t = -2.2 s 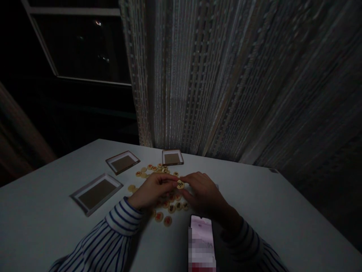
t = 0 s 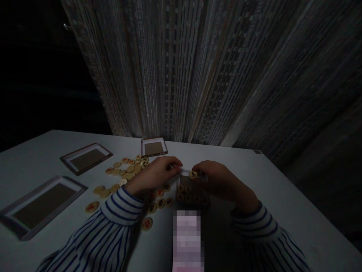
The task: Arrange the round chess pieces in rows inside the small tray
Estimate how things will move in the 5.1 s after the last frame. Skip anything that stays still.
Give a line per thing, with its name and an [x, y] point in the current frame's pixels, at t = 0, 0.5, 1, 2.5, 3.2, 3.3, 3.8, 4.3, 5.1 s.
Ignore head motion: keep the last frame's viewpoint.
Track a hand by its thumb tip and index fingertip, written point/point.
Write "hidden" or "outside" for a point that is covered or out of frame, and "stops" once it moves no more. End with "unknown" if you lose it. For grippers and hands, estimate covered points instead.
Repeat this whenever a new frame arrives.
round wooden chess piece with black character: [193, 175] [196, 182] hidden hidden hidden hidden [195, 191] stops
left hand: [181, 169]/[183, 170] [179, 171]/[182, 172] [178, 173]/[181, 174] [178, 173]/[181, 174] [178, 173]/[181, 174] [177, 173]/[180, 174] [178, 171]/[180, 172] [176, 163]/[176, 165] [158, 154]/[160, 156]
right hand: [195, 179]/[193, 175] [199, 186]/[196, 184] [198, 189]/[197, 190] [200, 191]/[197, 193] [200, 191]/[197, 194] [201, 190]/[197, 191] [202, 170]/[201, 174] [205, 164]/[201, 166] [200, 165]/[194, 163]

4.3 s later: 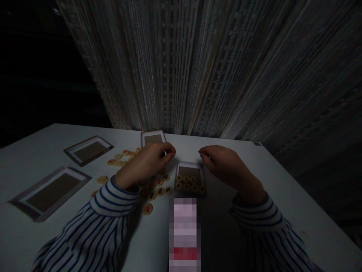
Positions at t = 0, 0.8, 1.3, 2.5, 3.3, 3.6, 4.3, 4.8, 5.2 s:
round wooden chess piece with black character: hidden hidden hidden [145, 156] [145, 153] [146, 150] [153, 147] [156, 146] [159, 146]
left hand: [173, 154]/[174, 156] [155, 145]/[158, 147] [146, 143]/[149, 144] [141, 160]/[150, 158] [143, 155]/[147, 153] [145, 153]/[148, 148] [152, 149]/[157, 142] [155, 149]/[160, 140] [157, 150]/[162, 140]
right hand: [202, 154]/[199, 156] [197, 155]/[192, 154] [183, 144]/[180, 142] [175, 151]/[171, 150] [177, 151]/[172, 150] stops

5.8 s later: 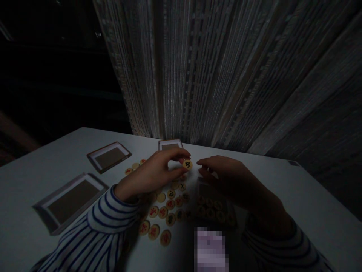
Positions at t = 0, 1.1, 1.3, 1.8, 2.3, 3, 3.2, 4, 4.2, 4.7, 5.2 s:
round wooden chess piece with black character: [188, 164] [195, 165] [197, 164] [197, 165] [201, 167] [207, 176] [210, 180] [221, 187] [224, 192] hidden hidden
left hand: [186, 169]/[190, 158] [196, 168]/[195, 157] [197, 168]/[195, 158] [197, 168]/[195, 156] [198, 170]/[196, 158] [206, 180]/[205, 169] [208, 183]/[206, 173] [200, 182]/[202, 175] [199, 183]/[201, 174] [200, 188]/[202, 179] [198, 190]/[201, 180]
right hand: [203, 171]/[196, 166] [199, 172]/[202, 169] [200, 173]/[203, 168] [200, 174]/[201, 165] [201, 176]/[199, 167] [208, 184]/[206, 178] [209, 187]/[207, 182] [221, 191]/[220, 189] [226, 194]/[222, 192] [231, 199]/[226, 198] [232, 204]/[228, 201]

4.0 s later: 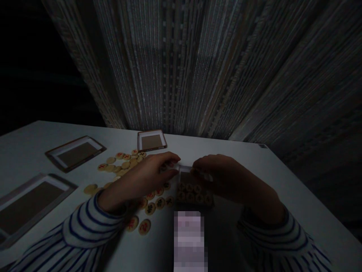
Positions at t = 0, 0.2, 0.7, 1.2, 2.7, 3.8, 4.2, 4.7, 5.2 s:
round wooden chess piece with black character: [197, 172] [200, 177] hidden hidden hidden hidden hidden [204, 191] [204, 191]
left hand: [176, 170]/[180, 163] [176, 171]/[179, 163] [177, 176]/[180, 167] [175, 178]/[180, 169] [176, 181]/[180, 171] [176, 183]/[180, 173] [176, 183]/[180, 174] [175, 182]/[180, 173] [174, 179]/[179, 172]
right hand: [197, 176]/[197, 175] [202, 178]/[199, 177] [207, 183]/[203, 182] [208, 187]/[205, 185] [207, 185]/[204, 185] [206, 186]/[203, 187] [206, 185]/[202, 186] [210, 179]/[204, 180] [212, 173]/[208, 176]

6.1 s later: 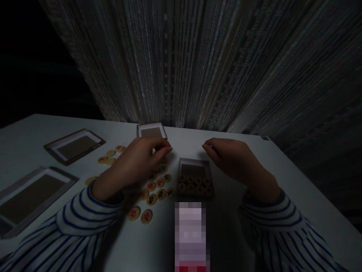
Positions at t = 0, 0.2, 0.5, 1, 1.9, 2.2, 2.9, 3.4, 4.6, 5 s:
round wooden chess piece with black character: hidden hidden hidden hidden hidden hidden [158, 147] [165, 143] [198, 161] [212, 162]
left hand: [170, 148]/[168, 151] [162, 141]/[163, 142] [157, 137]/[159, 139] [154, 143]/[157, 142] [157, 154]/[158, 154] [156, 153]/[158, 153] [159, 150]/[160, 147] [167, 148]/[167, 138] [199, 167]/[199, 153] [216, 170]/[215, 159]
right hand: [206, 147]/[206, 150] [206, 146]/[206, 150] [209, 144]/[206, 142] [187, 146]/[184, 138] [187, 152]/[183, 147] [187, 152]/[183, 148] [186, 153]/[183, 148] [186, 153]/[184, 148] [212, 159]/[202, 158] [219, 161]/[210, 157]

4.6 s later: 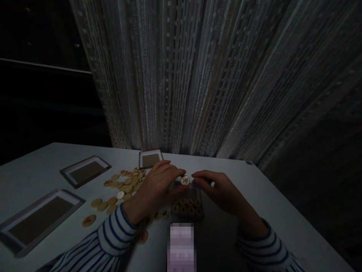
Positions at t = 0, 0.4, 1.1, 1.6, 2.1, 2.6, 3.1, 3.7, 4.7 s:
round wooden chess piece with black character: [185, 181] [195, 181] [192, 180] [191, 177] [192, 178] [194, 179] [196, 182] [199, 188] hidden
left hand: [186, 186]/[186, 175] [197, 187]/[196, 179] [191, 178]/[193, 179] [191, 176]/[192, 177] [192, 178]/[191, 177] [188, 174]/[188, 176] [184, 177]/[185, 176] [179, 180]/[179, 177] [179, 181]/[180, 178]
right hand: [195, 179]/[189, 179] [200, 180]/[194, 178] [195, 179]/[191, 178] [193, 185]/[190, 174] [191, 185]/[188, 176] [193, 185]/[190, 174] [198, 187]/[193, 179] [198, 192]/[193, 189] [198, 193]/[195, 193]

